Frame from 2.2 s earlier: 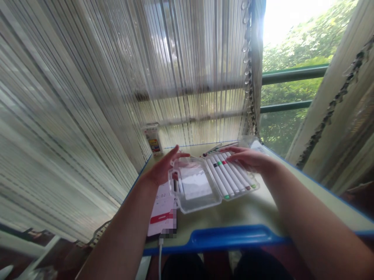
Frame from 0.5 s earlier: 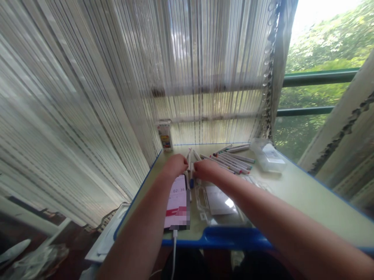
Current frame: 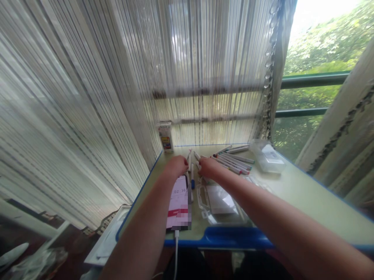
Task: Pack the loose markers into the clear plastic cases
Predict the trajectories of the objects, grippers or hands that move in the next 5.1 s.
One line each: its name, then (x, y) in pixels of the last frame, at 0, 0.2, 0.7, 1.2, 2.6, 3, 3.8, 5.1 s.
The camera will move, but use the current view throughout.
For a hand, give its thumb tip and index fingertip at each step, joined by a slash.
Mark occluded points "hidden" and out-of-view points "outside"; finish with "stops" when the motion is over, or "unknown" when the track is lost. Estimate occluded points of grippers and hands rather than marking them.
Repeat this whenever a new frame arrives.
white marker with pale cap: hidden hidden hidden hidden (227, 178) (221, 174) (220, 176) (236, 199)
left hand: (187, 167)/(188, 167) (190, 169)/(191, 168) (189, 168)/(189, 166) (182, 161)/(183, 164) (214, 176)/(216, 174) (212, 172)/(215, 168) (218, 172)/(217, 172) (207, 180)/(208, 179)
right hand: (199, 172)/(199, 165) (199, 169)/(198, 166) (203, 163)/(202, 163) (228, 160)/(227, 165) (238, 189)/(218, 176) (229, 187)/(219, 172) (222, 186)/(216, 180) (236, 200)/(224, 187)

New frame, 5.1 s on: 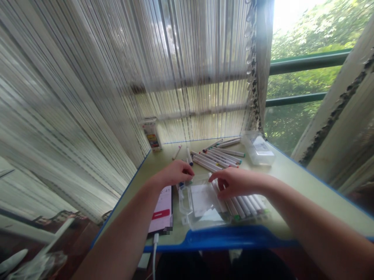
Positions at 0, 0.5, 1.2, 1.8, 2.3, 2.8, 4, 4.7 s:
white marker with pale cap: (220, 198) (220, 200) (224, 201) (224, 202) (225, 203) (224, 204) (224, 212) (224, 212)
white marker with pink end: hidden hidden hidden hidden hidden hidden (202, 165) (210, 192)
left hand: (193, 179)/(194, 178) (192, 179)/(194, 178) (195, 180)/(197, 180) (195, 178)/(198, 178) (193, 180)/(199, 181) (191, 172)/(196, 172) (194, 172)/(193, 164) (204, 179)/(206, 174)
right hand: (220, 199)/(210, 186) (225, 194)/(209, 181) (218, 177)/(216, 178) (219, 173)/(216, 173) (223, 206)/(215, 191) (215, 186)/(214, 182) (213, 164)/(218, 172) (209, 195)/(203, 189)

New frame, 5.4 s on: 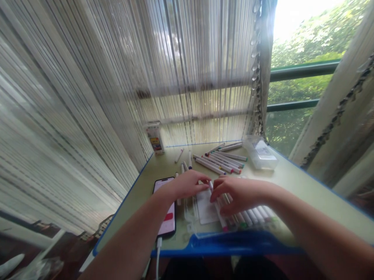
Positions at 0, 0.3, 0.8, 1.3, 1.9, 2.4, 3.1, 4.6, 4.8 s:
white marker with black end: (178, 189) (178, 189) (178, 189) (178, 189) (179, 190) (184, 190) (181, 192) (205, 165) (206, 167)
left hand: (210, 188)/(215, 183) (208, 186)/(215, 185) (203, 187)/(214, 190) (186, 168)/(192, 170) (175, 179)/(182, 175) (187, 176)/(184, 176) (186, 177)/(185, 172) (203, 171)/(204, 163) (204, 175)/(206, 165)
right hand: (224, 215)/(211, 205) (227, 215)/(214, 205) (223, 202)/(219, 205) (223, 217)/(222, 203) (215, 206)/(218, 200) (214, 203)/(217, 199) (215, 200)/(217, 197) (213, 174)/(207, 162) (212, 172)/(211, 171)

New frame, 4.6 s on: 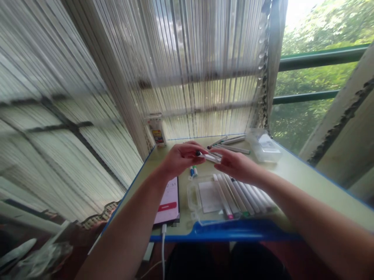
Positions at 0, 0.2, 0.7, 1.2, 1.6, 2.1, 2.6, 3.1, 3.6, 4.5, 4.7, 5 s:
white marker with black end: (209, 157) (210, 159) (232, 163) (228, 151) (228, 160) (219, 193) (220, 196) (214, 197) stops
left hand: (207, 162)/(208, 155) (208, 166)/(210, 157) (206, 166)/(211, 153) (213, 175)/(219, 169) (209, 169)/(210, 166) (205, 178)/(210, 175) (203, 178)/(210, 178) (199, 177)/(212, 176) (206, 178)/(214, 175) (203, 176)/(212, 175) (193, 162)/(198, 159) (191, 163)/(191, 162)
right hand: (216, 166)/(210, 155) (215, 164)/(214, 164) (216, 165)/(208, 161) (217, 163)/(209, 165) (216, 164)/(209, 159) (227, 195)/(217, 192) (223, 196)/(214, 194) (219, 204)/(213, 201) (221, 204)/(215, 200) (220, 198)/(217, 199) (215, 179)/(213, 180) (215, 174)/(208, 169)

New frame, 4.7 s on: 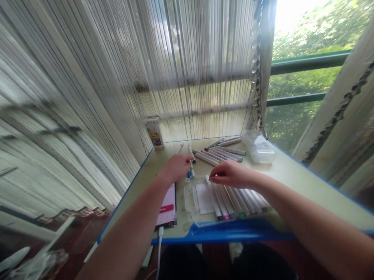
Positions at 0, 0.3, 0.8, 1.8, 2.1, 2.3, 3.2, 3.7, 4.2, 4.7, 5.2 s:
white marker with blue cap: (189, 173) (189, 173) (188, 175) (198, 157) (201, 151) (206, 162) (203, 195) (206, 197) stops
white marker with green band: (192, 169) (192, 169) (192, 167) (191, 158) stops
left hand: (190, 164)/(195, 160) (188, 165)/(188, 164) (189, 168)/(188, 167) (184, 162)/(183, 162) (192, 159)/(196, 158) (201, 167)/(206, 166) (194, 173)/(203, 172) (197, 181)/(208, 181) (201, 185)/(205, 184) stops
right hand: (212, 180)/(209, 182) (211, 175)/(205, 170) (212, 176)/(207, 175) (213, 173)/(209, 174) (214, 163)/(213, 146) (212, 168)/(206, 161) (206, 218)/(203, 209) (212, 222)/(204, 208) (219, 225)/(205, 221) (218, 227)/(209, 226) (215, 227)/(203, 216)

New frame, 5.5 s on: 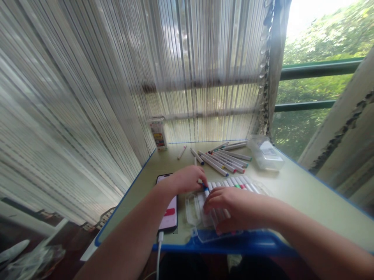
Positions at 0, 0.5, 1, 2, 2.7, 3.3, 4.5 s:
white marker with green band: (195, 161) (195, 161) (194, 168) (199, 153) (204, 169) (203, 185) (215, 171)
left hand: (202, 187)/(208, 189) (180, 155)/(185, 156) (189, 171)/(198, 172) (193, 165)/(197, 160) (200, 172)/(204, 168) (197, 173)/(209, 170) (202, 158)/(202, 158)
right hand: (220, 236)/(204, 218) (230, 260)/(195, 199) (222, 238)/(198, 185) (232, 147)/(227, 146) (215, 176)/(206, 171) (206, 203)/(201, 198) (211, 183)/(210, 174)

